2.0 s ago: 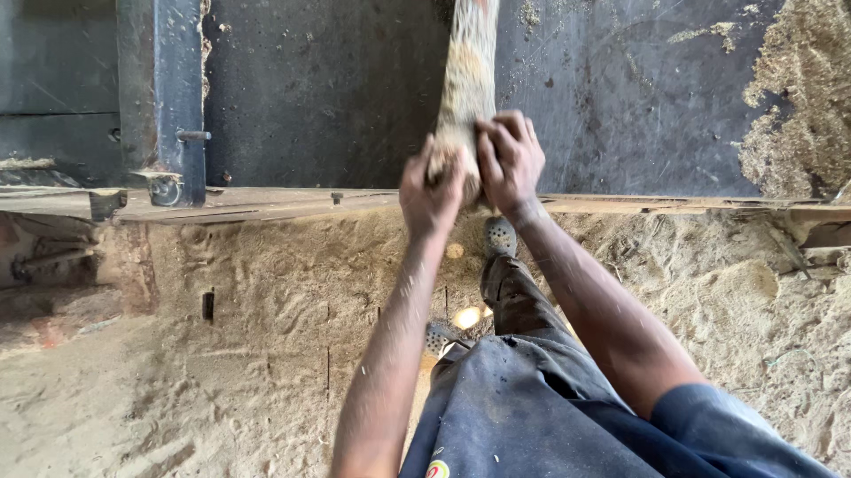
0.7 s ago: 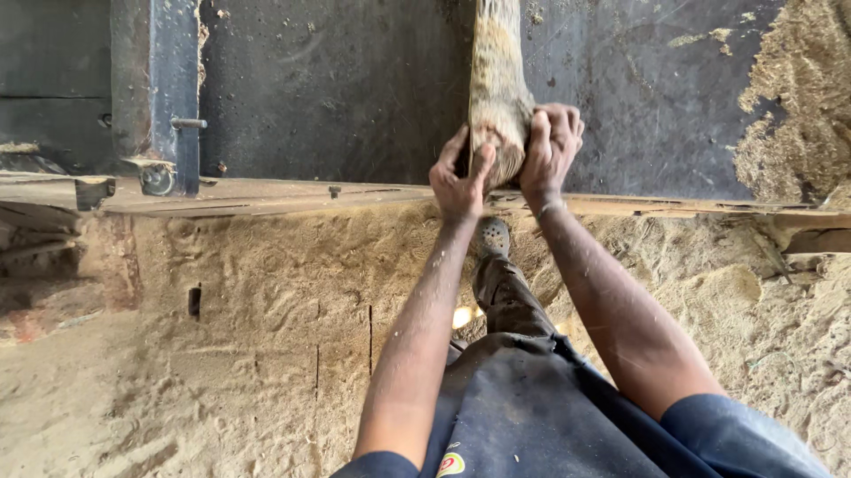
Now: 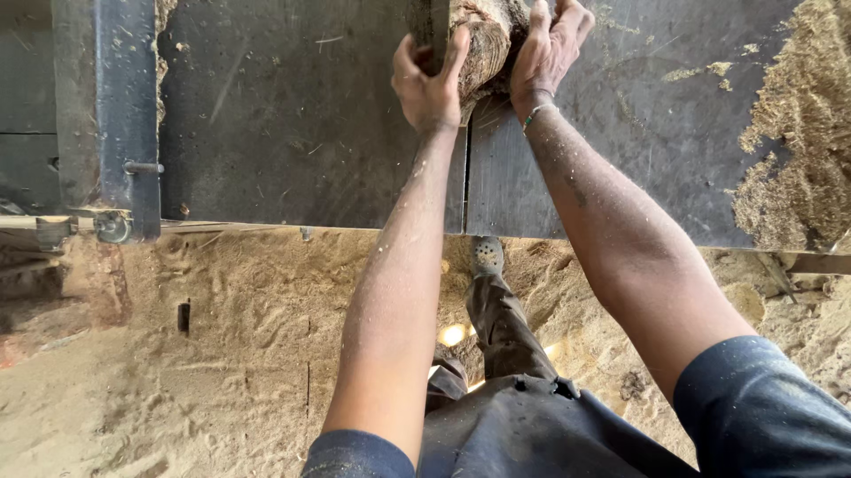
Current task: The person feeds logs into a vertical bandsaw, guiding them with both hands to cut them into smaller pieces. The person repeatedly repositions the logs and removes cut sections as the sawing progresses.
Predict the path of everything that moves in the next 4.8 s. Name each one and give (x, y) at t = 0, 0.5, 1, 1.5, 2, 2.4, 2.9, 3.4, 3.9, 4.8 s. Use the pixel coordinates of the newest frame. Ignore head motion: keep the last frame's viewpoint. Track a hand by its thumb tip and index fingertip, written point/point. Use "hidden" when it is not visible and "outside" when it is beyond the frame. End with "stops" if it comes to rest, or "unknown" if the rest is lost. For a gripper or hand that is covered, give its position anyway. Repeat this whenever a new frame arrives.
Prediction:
pale log with flared end: (484, 37) outside hidden hidden hidden hidden hidden hidden hidden hidden
thick knotty log with grey bark: hidden hidden outside outside (757, 197) (713, 217) (576, 259) (491, 287) (497, 260) (523, 187)
left hand: (459, 43)/(412, 38) (462, 133)/(436, 106) (472, 182)/(463, 164) (480, 240)/(474, 220) (535, 273)/(522, 242) (603, 300)/(601, 226) (511, 380)/(495, 329) (453, 403)/(444, 361) (464, 377)/(436, 331) (463, 250)/(456, 234)
right hand: (547, 5)/(555, 6) (553, 158)/(558, 135) outside outside (623, 324)/(665, 308) (652, 307)/(721, 284) (525, 413)/(593, 356) (480, 446)/(546, 376) (499, 383)/(552, 332) (518, 283)/(580, 232)

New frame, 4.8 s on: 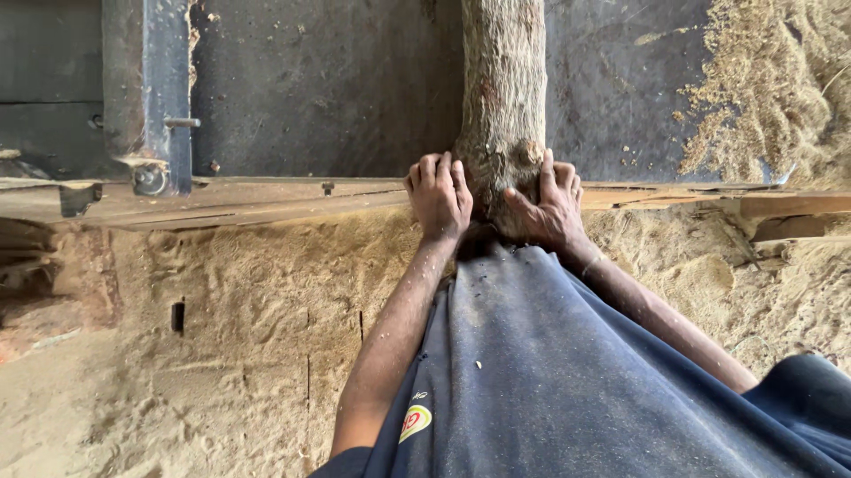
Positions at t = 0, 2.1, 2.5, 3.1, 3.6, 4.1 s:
thick knotty log with grey bark: (504, 100) outside (534, 116) (426, 202) (432, 151) (436, 88)
left hand: (458, 161)/(450, 153) (446, 76)/(429, 63) (517, 212)/(478, 178) (410, 309)/(399, 301) (423, 236)/(399, 231) (425, 131)/(401, 134)
right hand: (507, 197)/(553, 152) outside (506, 247)/(545, 216) (408, 394)/(459, 310) (424, 327)/(458, 250) (430, 228)/(467, 148)

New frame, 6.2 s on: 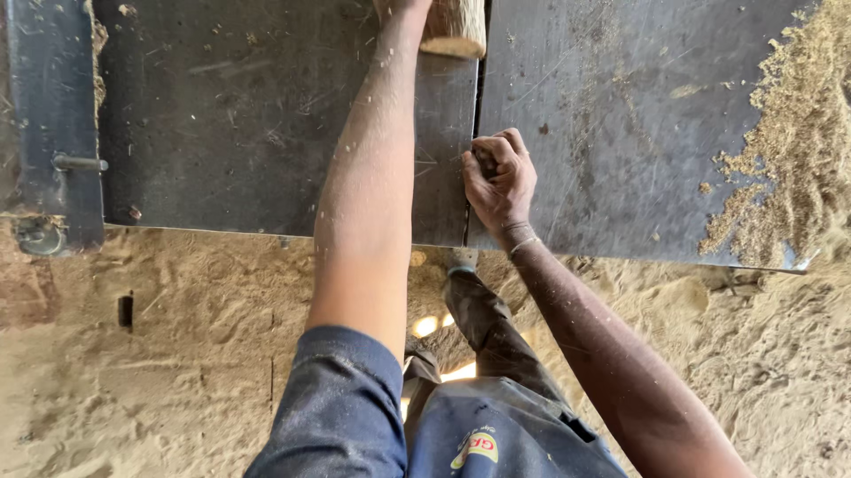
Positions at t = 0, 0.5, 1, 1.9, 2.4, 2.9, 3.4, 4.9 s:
thick knotty log with grey bark: hidden outside (447, 90) (483, 202) (509, 91) outside outside hidden
right hand: (475, 156)/(481, 151) (480, 155)/(500, 129) (488, 156)/(505, 117) (505, 283)/(505, 274) (544, 148)/(542, 130) (579, 1)/outside (596, 453)/(606, 445) outside

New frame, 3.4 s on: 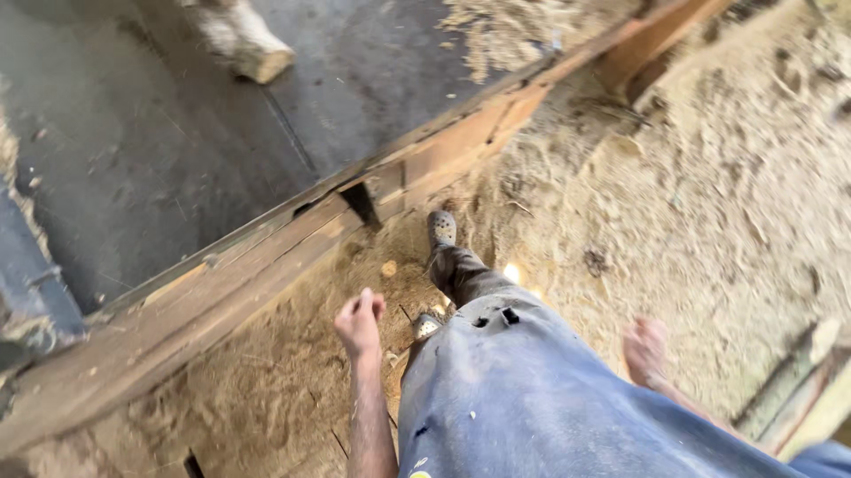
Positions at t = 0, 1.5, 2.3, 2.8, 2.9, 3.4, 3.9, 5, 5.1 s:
thin grey branch: hidden hidden outside outside outside (416, 134) (346, 172) (319, 111) (315, 114)
curved pale branch: hidden hidden outside outside outside (492, 78) (489, 43) stops
left hand: (368, 292)/(377, 297) (491, 77)/(472, 75) outside outside (534, 13)/(527, 18) (476, 218)/(476, 219) (447, 249)/(430, 244) (408, 179)/(369, 194) (402, 172)/(369, 188)
right hand: (629, 322)/(633, 310) outside outside (622, 14)/(635, 6) (604, 53)/(619, 39) (512, 200)/(525, 159) (398, 264)/(406, 200) (354, 180)/(364, 129) (350, 177)/(360, 127)

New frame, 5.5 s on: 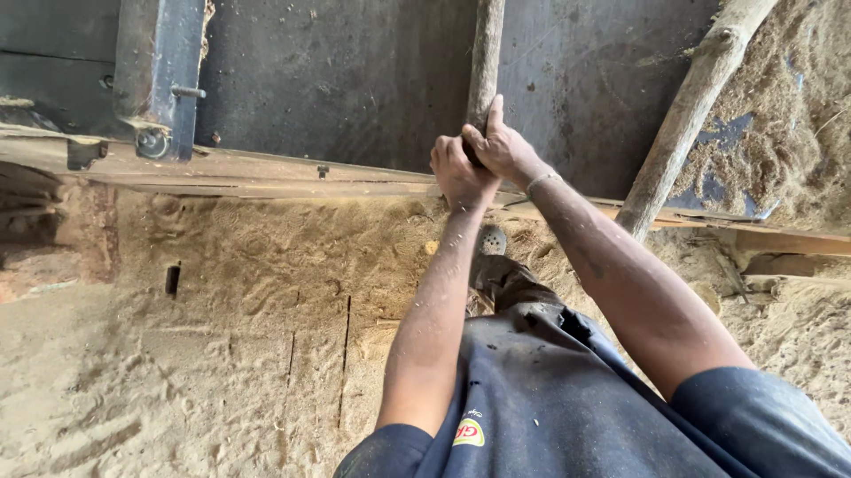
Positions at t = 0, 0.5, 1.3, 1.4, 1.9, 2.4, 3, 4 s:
thin grey branch: (485, 64) (496, 47) (513, 16) (513, 16) hidden hidden hidden hidden
curved pale branch: (685, 117) (712, 109) (649, 151) (625, 164) (513, 177) (466, 155) (466, 160) (457, 102)
left hand: (500, 147)/(472, 143) (485, 110)/(472, 96) (549, 282)/(533, 259) (550, 291)/(527, 259) (487, 362)/(454, 288) (408, 296)/(408, 271) (397, 289)/(409, 288) (421, 199)/(425, 205)
right hand: (467, 124)/(505, 91) (598, 231)/(649, 192) (577, 243)/(624, 222) (557, 255)/(603, 239) (457, 310)/(510, 282) (407, 276)/(478, 236) (402, 270)/(465, 238) (443, 203)/(445, 177)

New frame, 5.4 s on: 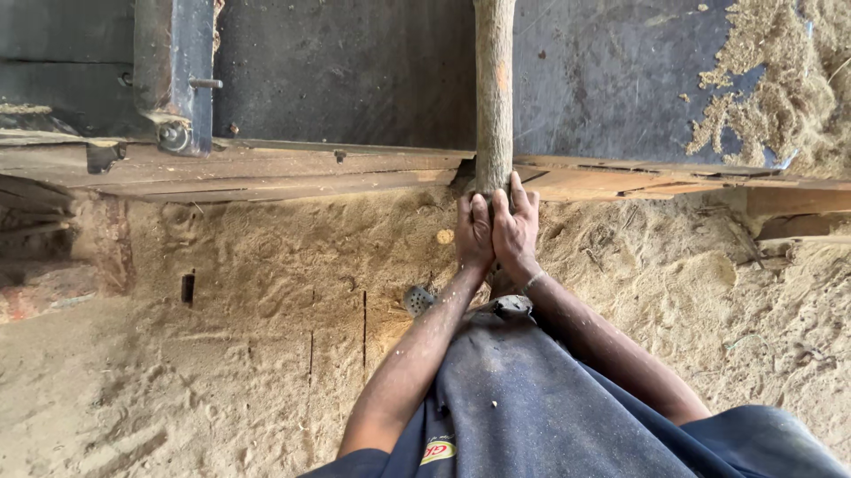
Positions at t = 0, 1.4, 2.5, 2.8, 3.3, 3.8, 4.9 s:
curved pale branch: (495, 93) (493, 14) outside hidden hidden hidden hidden
pale branch with side stub: hidden hidden outside outside (518, 65) (504, 44) outside
left hand: (478, 200)/(485, 194) (467, 61)/(467, 73) (482, 111)/(472, 93) (511, 132)/(498, 120) (498, 183)/(478, 158) (482, 147)/(487, 141) (502, 73)/(487, 42)
right hand: (498, 194)/(515, 172) (516, 55)/(517, 49) outside (604, 65)/(619, 45) (505, 196)/(527, 157) (493, 153)/(501, 116) (485, 38)/(500, 13)

